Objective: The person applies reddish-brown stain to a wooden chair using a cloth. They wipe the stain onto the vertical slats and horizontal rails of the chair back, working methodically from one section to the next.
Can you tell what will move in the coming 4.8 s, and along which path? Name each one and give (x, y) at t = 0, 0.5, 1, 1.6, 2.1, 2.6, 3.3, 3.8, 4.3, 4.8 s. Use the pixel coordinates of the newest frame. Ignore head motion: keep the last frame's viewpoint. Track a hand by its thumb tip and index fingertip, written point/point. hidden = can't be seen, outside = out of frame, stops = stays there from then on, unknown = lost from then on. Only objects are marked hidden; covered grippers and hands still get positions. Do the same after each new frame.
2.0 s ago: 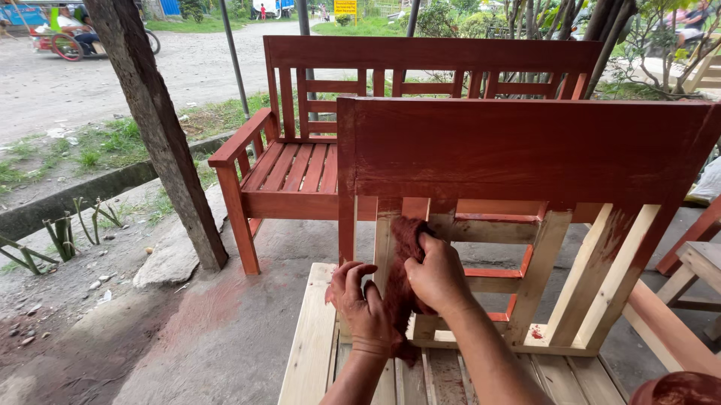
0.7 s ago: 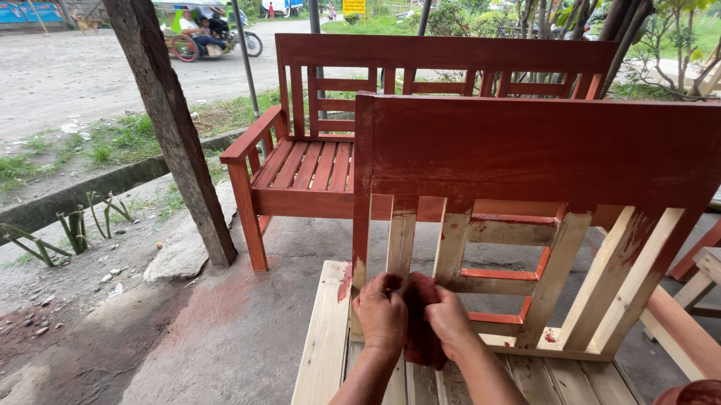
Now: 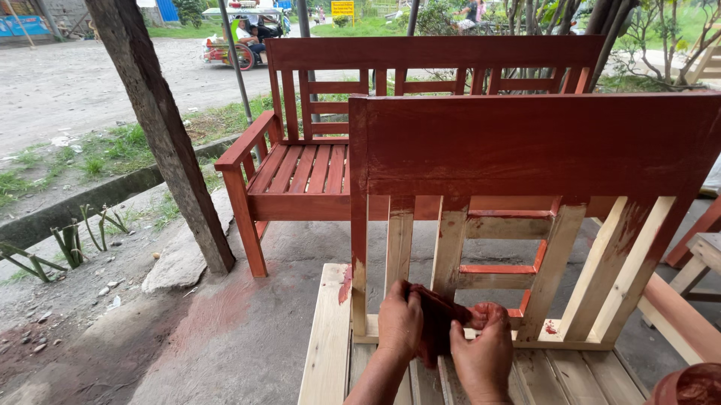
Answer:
red-stained cloth: (437, 321) (420, 291) (407, 276) (409, 278) (414, 314) (413, 343) (413, 337) (418, 358) (414, 384) (415, 353)
left hand: (412, 291)/(412, 290) (387, 271)/(391, 271) (379, 270)/(386, 270) (381, 271)/(386, 271) (378, 271)/(385, 271) (385, 278)/(391, 277) (379, 273)/(387, 273) stops
right hand: (456, 324)/(478, 311) (432, 271)/(438, 271) (409, 212)/(424, 208) (414, 230)/(421, 206) (411, 270)/(420, 244) (396, 306)/(403, 297) (415, 305)/(407, 282) (410, 321)/(400, 304) (412, 351)/(397, 332) (413, 317)/(404, 297)

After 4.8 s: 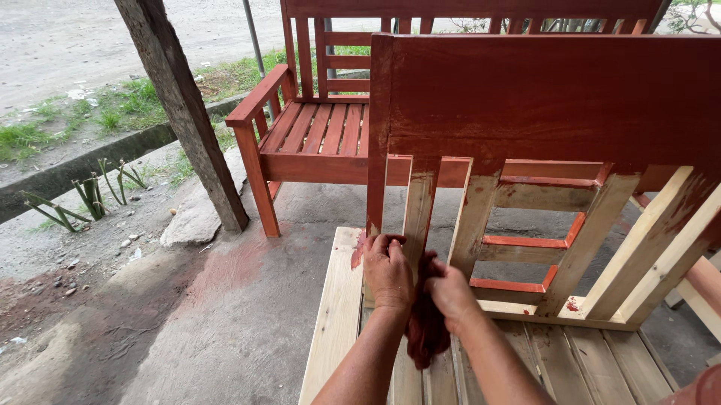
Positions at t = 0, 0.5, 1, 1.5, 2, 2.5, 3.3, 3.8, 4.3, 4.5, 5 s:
red-stained cloth: (425, 321) (432, 244) (424, 322) (422, 346) (433, 336) (451, 322) (443, 208) (434, 243) (446, 186) (442, 203) (422, 280)
left hand: (393, 240)/(400, 241) (391, 240)/(399, 240) (390, 242)/(399, 242) (391, 241)/(401, 243) (413, 271)/(415, 273) (454, 313)/(453, 302) (462, 218)/(443, 198) (442, 246)/(433, 224) (464, 188)/(459, 177) (462, 201)/(454, 186) (437, 276)/(429, 259)
right hand: (425, 286)/(416, 265) (442, 205)/(453, 167) (425, 285)/(414, 263) (418, 316)/(405, 297) (445, 315)/(428, 295) (479, 294)/(472, 279) (517, 267)/(518, 236) (511, 266)/(503, 240) (511, 272)/(504, 237) stops

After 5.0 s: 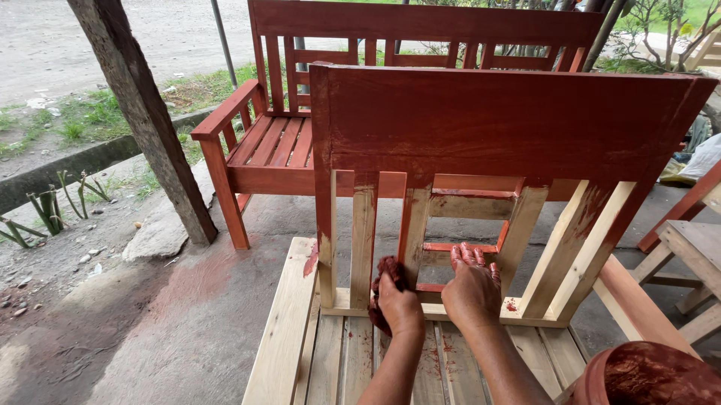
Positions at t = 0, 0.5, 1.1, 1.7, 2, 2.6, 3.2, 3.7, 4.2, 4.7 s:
red-stained cloth: (384, 287) (386, 282) (398, 284) (395, 247) (389, 288) (392, 310) (352, 255) (349, 276) (349, 233) (358, 198)
left hand: (397, 283)/(390, 267) (383, 277)/(392, 288) (401, 289)/(394, 269) (412, 259)/(390, 233) (397, 297)/(383, 280) (380, 313)/(381, 293) (365, 268)/(347, 248) (356, 280)/(344, 254) (353, 249)/(348, 220) (362, 209)/(354, 185)
right hand: (462, 278)/(456, 248) (458, 279)/(457, 247) (457, 280)/(456, 247) (451, 283)/(455, 248) (449, 284)/(456, 247) stops

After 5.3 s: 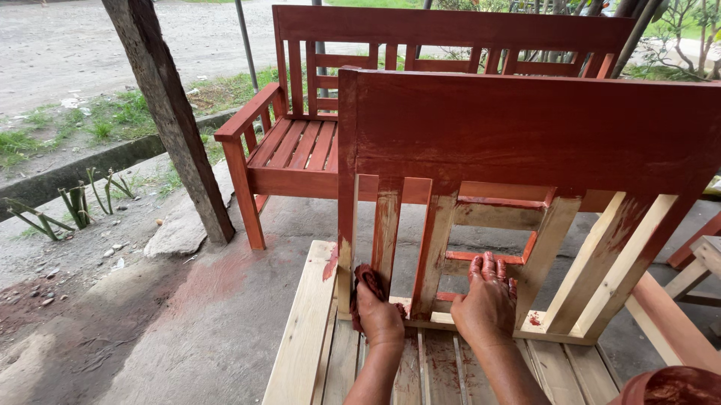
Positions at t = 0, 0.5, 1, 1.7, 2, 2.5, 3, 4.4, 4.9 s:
red-stained cloth: (365, 287) (374, 297) (377, 288) (378, 287) (372, 277) (372, 280) (376, 270) (377, 244) (381, 260)
left hand: (369, 282)/(370, 271) (362, 283)/(359, 280) (371, 285)/(368, 283) (377, 289)/(378, 274) (349, 268)/(350, 262) (351, 268)/(355, 263) (351, 266)/(354, 259) (339, 263)/(345, 257) (334, 262)/(340, 258)
right hand: (462, 293)/(480, 254) (461, 294)/(479, 253) (462, 290)/(479, 254) (369, 296)/(367, 287) (372, 272)/(374, 261) (364, 277)/(353, 266) (367, 270)/(365, 254) (369, 237)/(360, 239) (389, 256)/(384, 271)

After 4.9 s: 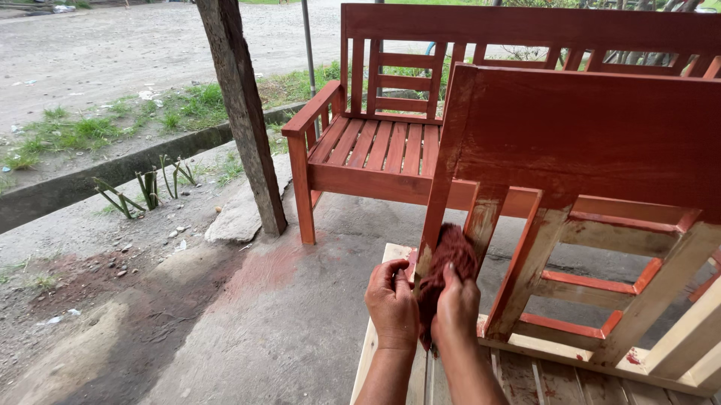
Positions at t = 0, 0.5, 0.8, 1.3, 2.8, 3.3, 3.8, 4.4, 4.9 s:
red-stained cloth: (443, 270) (443, 256) (450, 240) (455, 281) (446, 250) (437, 273) (438, 247) (435, 285) (435, 312)
left hand: (400, 268)/(406, 264) (407, 269)/(411, 264) (419, 271)/(422, 266) (410, 268)/(415, 265) (417, 269)/(422, 266) (410, 268)/(416, 263) stops
right hand: (452, 267)/(445, 282) (439, 255)/(426, 270) (446, 235)/(439, 229) (476, 267)/(468, 259) (432, 241)/(422, 248) (436, 264)/(415, 266) (453, 202)/(441, 201) (430, 282)/(413, 284) (435, 309)/(419, 314)

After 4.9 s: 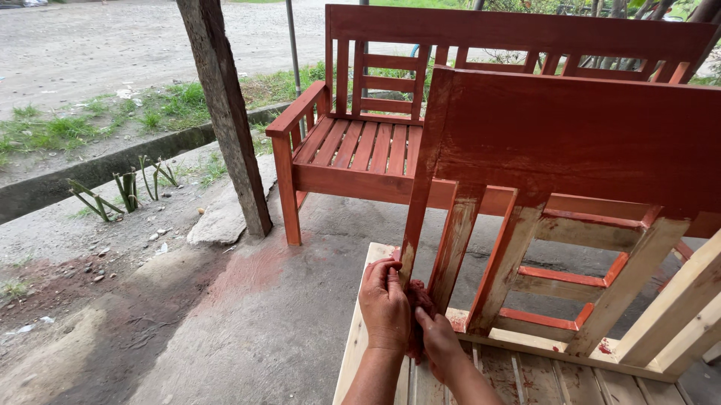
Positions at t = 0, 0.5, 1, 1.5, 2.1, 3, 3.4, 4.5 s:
red-stained cloth: (419, 309) (430, 316) (458, 366) (420, 363) (418, 389) outside outside outside
left hand: (391, 267)/(397, 263) (402, 267)/(406, 266) (400, 265)/(406, 266) (401, 267)/(404, 266) (402, 273)/(405, 270) (432, 294)/(437, 280) (432, 292)/(434, 279) (421, 281)/(424, 272)
right hand: (419, 306)/(404, 311) (451, 300)/(442, 325) (466, 306)/(468, 329) (396, 333)/(403, 316) (392, 327)/(391, 334) (391, 310)/(377, 309) (387, 322)/(375, 329) (394, 342)/(395, 340)

